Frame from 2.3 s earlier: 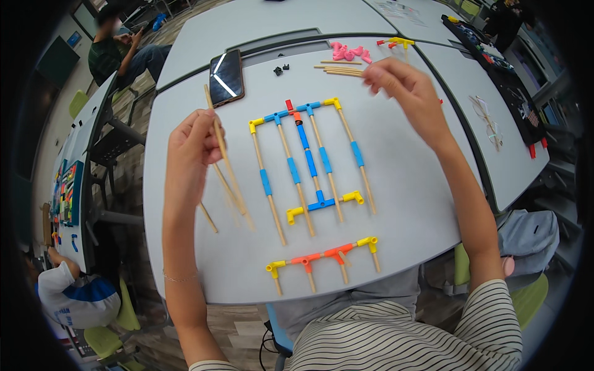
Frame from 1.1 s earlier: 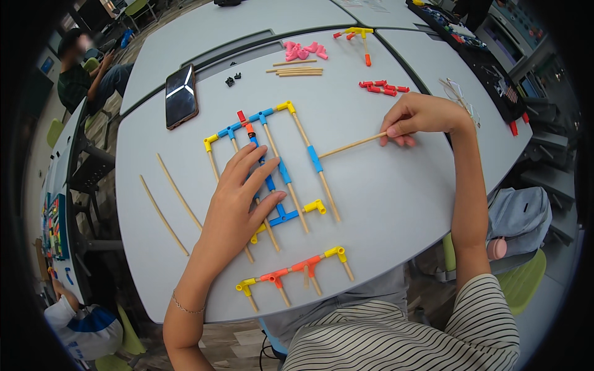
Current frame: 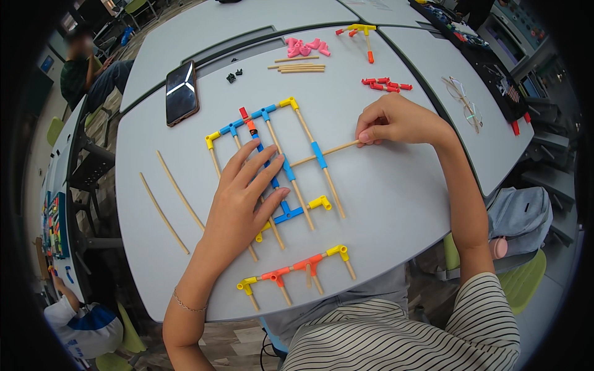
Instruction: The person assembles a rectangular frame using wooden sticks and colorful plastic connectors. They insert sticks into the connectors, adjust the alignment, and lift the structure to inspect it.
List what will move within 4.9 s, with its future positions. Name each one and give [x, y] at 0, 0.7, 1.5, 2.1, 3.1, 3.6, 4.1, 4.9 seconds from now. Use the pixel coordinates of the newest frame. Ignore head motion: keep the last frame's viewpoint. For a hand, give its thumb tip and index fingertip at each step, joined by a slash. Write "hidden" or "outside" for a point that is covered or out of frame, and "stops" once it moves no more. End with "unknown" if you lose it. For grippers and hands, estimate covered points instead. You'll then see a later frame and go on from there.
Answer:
long wooden stick: [336, 149] [323, 152] [320, 155] [310, 159] stops
four-pronged stick frame with blue and yellow connectors: [273, 173] [265, 175] stops
left hand: [280, 193]/[281, 162] [257, 181]/[268, 163] [253, 181]/[268, 167] [242, 182]/[261, 165] [256, 195]/[251, 164] [259, 190]/[257, 155] [265, 201]/[259, 159] [244, 193]/[240, 163]
right hand: [361, 144]/[363, 142] [350, 141]/[353, 138] [351, 148]/[351, 141] [338, 156]/[342, 147] [343, 151]/[342, 145] [342, 151]/[341, 144] [338, 147]/[340, 143] [336, 152]/[341, 146]

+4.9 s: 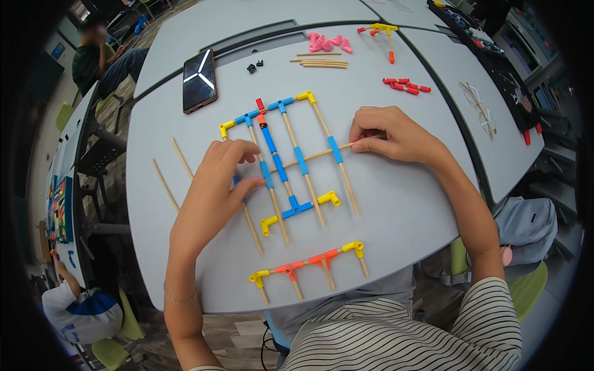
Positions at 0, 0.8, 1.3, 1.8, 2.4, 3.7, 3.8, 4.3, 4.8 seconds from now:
four-pronged stick frame with blue and yellow connectors: [284, 165] [291, 171] [292, 172] [294, 171] [291, 170] [290, 176] [289, 177] [293, 174] [296, 170]
blue T-shaped arm with yellow elbows and orange tip: [280, 168] [286, 174] [287, 176] [287, 176] [282, 177] [285, 181] [285, 182] [287, 180] [291, 176]
left hand: [261, 185]/[258, 154] [260, 186]/[271, 174] [265, 188]/[268, 180] [263, 187]/[266, 180] [261, 183]/[263, 177] [252, 185]/[272, 176] [252, 185]/[272, 176] [259, 182]/[272, 173] [231, 200]/[246, 183]

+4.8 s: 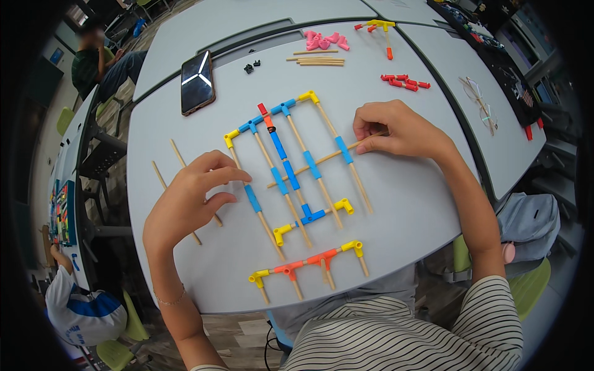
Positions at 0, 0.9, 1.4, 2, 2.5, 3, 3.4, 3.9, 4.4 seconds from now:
long wooden stick: [324, 160] [322, 155] [322, 156] [317, 157] [322, 151] [316, 156] [313, 156] stops
left hand: [231, 200]/[245, 183] [249, 194]/[254, 183] [248, 193]/[254, 184] [247, 192]/[251, 183] [247, 190]/[257, 176] [246, 191]/[256, 179] [243, 189]/[254, 176] [240, 188]/[252, 177] [238, 194]/[248, 182]
right hand: [359, 155]/[368, 139] [358, 143]/[360, 139] [357, 151]/[360, 141] [361, 141]/[364, 138] [369, 141]/[370, 128] [368, 131]/[368, 133] [366, 140]/[368, 137] stops

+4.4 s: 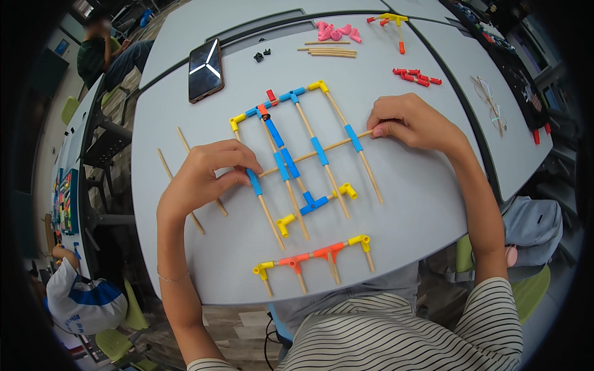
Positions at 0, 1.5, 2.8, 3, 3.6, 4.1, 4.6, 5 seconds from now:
long wooden stick: [320, 151] [319, 149] [320, 153] [320, 152] [321, 151] [327, 142] [329, 142] [328, 137]
four-pronged stick frame with blue and yellow connectors: [300, 157] [299, 156] [299, 159] [299, 158] [301, 156] [309, 147] [311, 145] [308, 141]
blue T-shaped arm with yellow elbows and orange tip: [291, 163] [289, 162] [289, 165] [289, 164] [290, 162] [299, 154] [300, 152] [296, 148]
left hand: [245, 184]/[255, 172] [249, 180]/[257, 166] [246, 180]/[258, 169] [247, 179]/[260, 170] [244, 175]/[258, 169] [259, 169]/[267, 160] [257, 165]/[266, 157] [252, 158]/[257, 149]

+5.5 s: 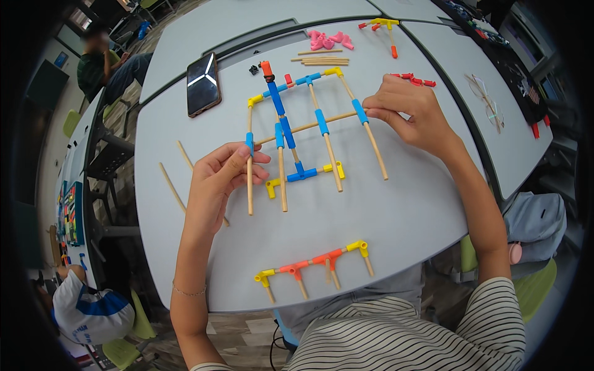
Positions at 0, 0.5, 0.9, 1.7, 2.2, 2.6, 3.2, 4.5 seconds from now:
long wooden stick: [321, 122] [316, 122] [318, 123] [317, 141] [317, 144] [325, 142] stops
four-pronged stick frame with blue and yellow connectors: [300, 127] [295, 125] [297, 124] [307, 138] [304, 141] [313, 139] [307, 145] [304, 144]
blue T-shaped arm with yellow elbows and orange tip: [288, 134] [281, 129] [285, 128] [296, 142] [293, 145] [304, 144] [299, 148] [294, 148]
left hand: [244, 143]/[258, 145] [247, 149]/[254, 138] [245, 144]/[254, 134] [252, 144]/[268, 151] [246, 142]/[259, 150] [255, 138]/[270, 150] [251, 142]/[268, 150] [255, 147]/[263, 155]
right hand: [369, 115]/[368, 108] [371, 118]/[369, 111] [368, 125]/[366, 119] [238, 96]/[261, 85] [233, 97]/[254, 84] [244, 95]/[266, 83] [376, 137]/[380, 127] [377, 147]/[381, 137]

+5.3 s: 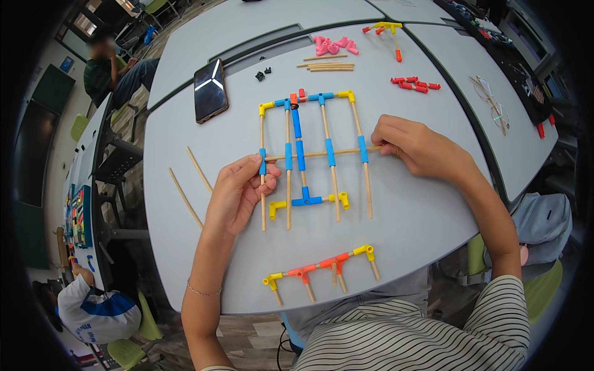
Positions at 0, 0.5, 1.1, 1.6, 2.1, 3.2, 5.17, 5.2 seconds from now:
long wooden stick: [328, 153] [327, 152] [327, 149] [327, 150] [326, 149] [327, 145] [350, 154] [352, 155]
four-pronged stick frame with blue and yellow connectors: [309, 152] [307, 151] [307, 149] [308, 149] [308, 149] [308, 146] [334, 157] [337, 160]
blue T-shaped arm with yellow elbows and orange tip: [301, 156] [299, 155] [299, 154] [299, 155] [298, 153] [298, 150] [328, 162] [330, 165]
left hand: [257, 154]/[273, 159] [254, 152]/[269, 154] [252, 150]/[271, 150] [251, 149]/[271, 152] [249, 147]/[274, 150] [252, 146]/[272, 148] [291, 167]/[300, 173] [293, 170]/[299, 177]
right hand: [383, 153]/[383, 145] [382, 152]/[382, 144] [383, 148]/[377, 144] [392, 149]/[380, 146] [389, 147]/[374, 144] [378, 144]/[376, 144] [328, 192]/[348, 181] [328, 193]/[348, 182]

